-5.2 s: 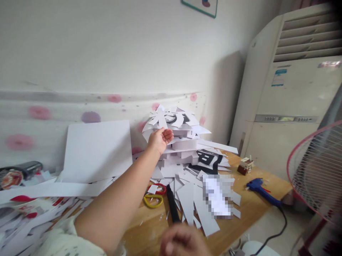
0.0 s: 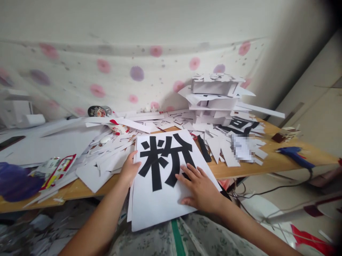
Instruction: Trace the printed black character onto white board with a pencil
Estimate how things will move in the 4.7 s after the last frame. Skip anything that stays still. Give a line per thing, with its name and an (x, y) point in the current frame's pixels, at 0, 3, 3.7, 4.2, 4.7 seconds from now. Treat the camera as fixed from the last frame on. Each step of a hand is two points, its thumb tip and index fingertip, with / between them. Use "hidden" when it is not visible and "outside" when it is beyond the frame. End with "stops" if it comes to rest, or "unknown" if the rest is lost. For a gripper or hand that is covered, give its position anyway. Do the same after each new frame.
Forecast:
paper sheet printed with black 粉 character: (168, 171) (168, 168) (167, 167) (168, 164) (172, 164)
blank white board: (165, 172) (166, 169) (165, 167) (168, 165) (171, 164)
left hand: (143, 163)/(139, 152) (155, 209)/(170, 186) (159, 219)/(170, 183) (166, 211)/(167, 185) (170, 209)/(170, 176)
right hand: (182, 200)/(177, 175) (239, 182)/(235, 177) (193, 215)/(179, 178) (192, 210)/(180, 179) (196, 211)/(181, 180)

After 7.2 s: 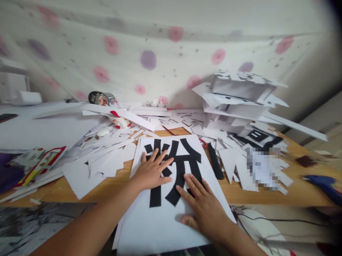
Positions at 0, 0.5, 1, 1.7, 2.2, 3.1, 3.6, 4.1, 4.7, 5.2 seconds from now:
paper sheet printed with black 粉 character: (171, 179) (170, 177) (171, 179) (171, 179) (170, 177) (167, 175) (166, 177) (180, 211) (177, 183) (179, 182)
blank white board: (169, 180) (168, 177) (169, 178) (169, 179) (169, 176) (166, 174) (164, 176) (179, 210) (176, 183) (178, 182)
red and yellow scissors: (203, 144) (203, 144) (204, 142) (220, 132) (196, 125) stops
black utility knife: (215, 161) (215, 161) (215, 161) (215, 161) (214, 157) (240, 142) stops
left hand: (172, 179)/(173, 159) (171, 177)/(173, 158) (171, 177)/(172, 159) (170, 178)/(173, 159) (168, 178)/(172, 159) (168, 175)/(171, 157) (172, 180)/(174, 161) (181, 233)/(185, 196) (178, 194)/(181, 171) (178, 195)/(181, 170)
right hand: (180, 222)/(177, 187) (209, 161)/(203, 157) (208, 144)/(205, 144) (229, 131)/(222, 131) (209, 140)/(211, 138) (209, 188)/(202, 166) (209, 231)/(198, 211) outside (220, 230)/(203, 214) (198, 242)/(190, 209)

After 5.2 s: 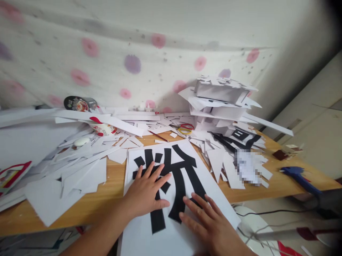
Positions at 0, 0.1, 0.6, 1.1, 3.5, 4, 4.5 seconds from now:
left hand: (168, 204)/(171, 175) (169, 205)/(171, 176) (168, 248)/(178, 203) (158, 223)/(183, 212) unknown
right hand: (191, 253)/(181, 217) outside/(171, 220) (180, 254)/(170, 221) (178, 228)/(171, 214) unknown

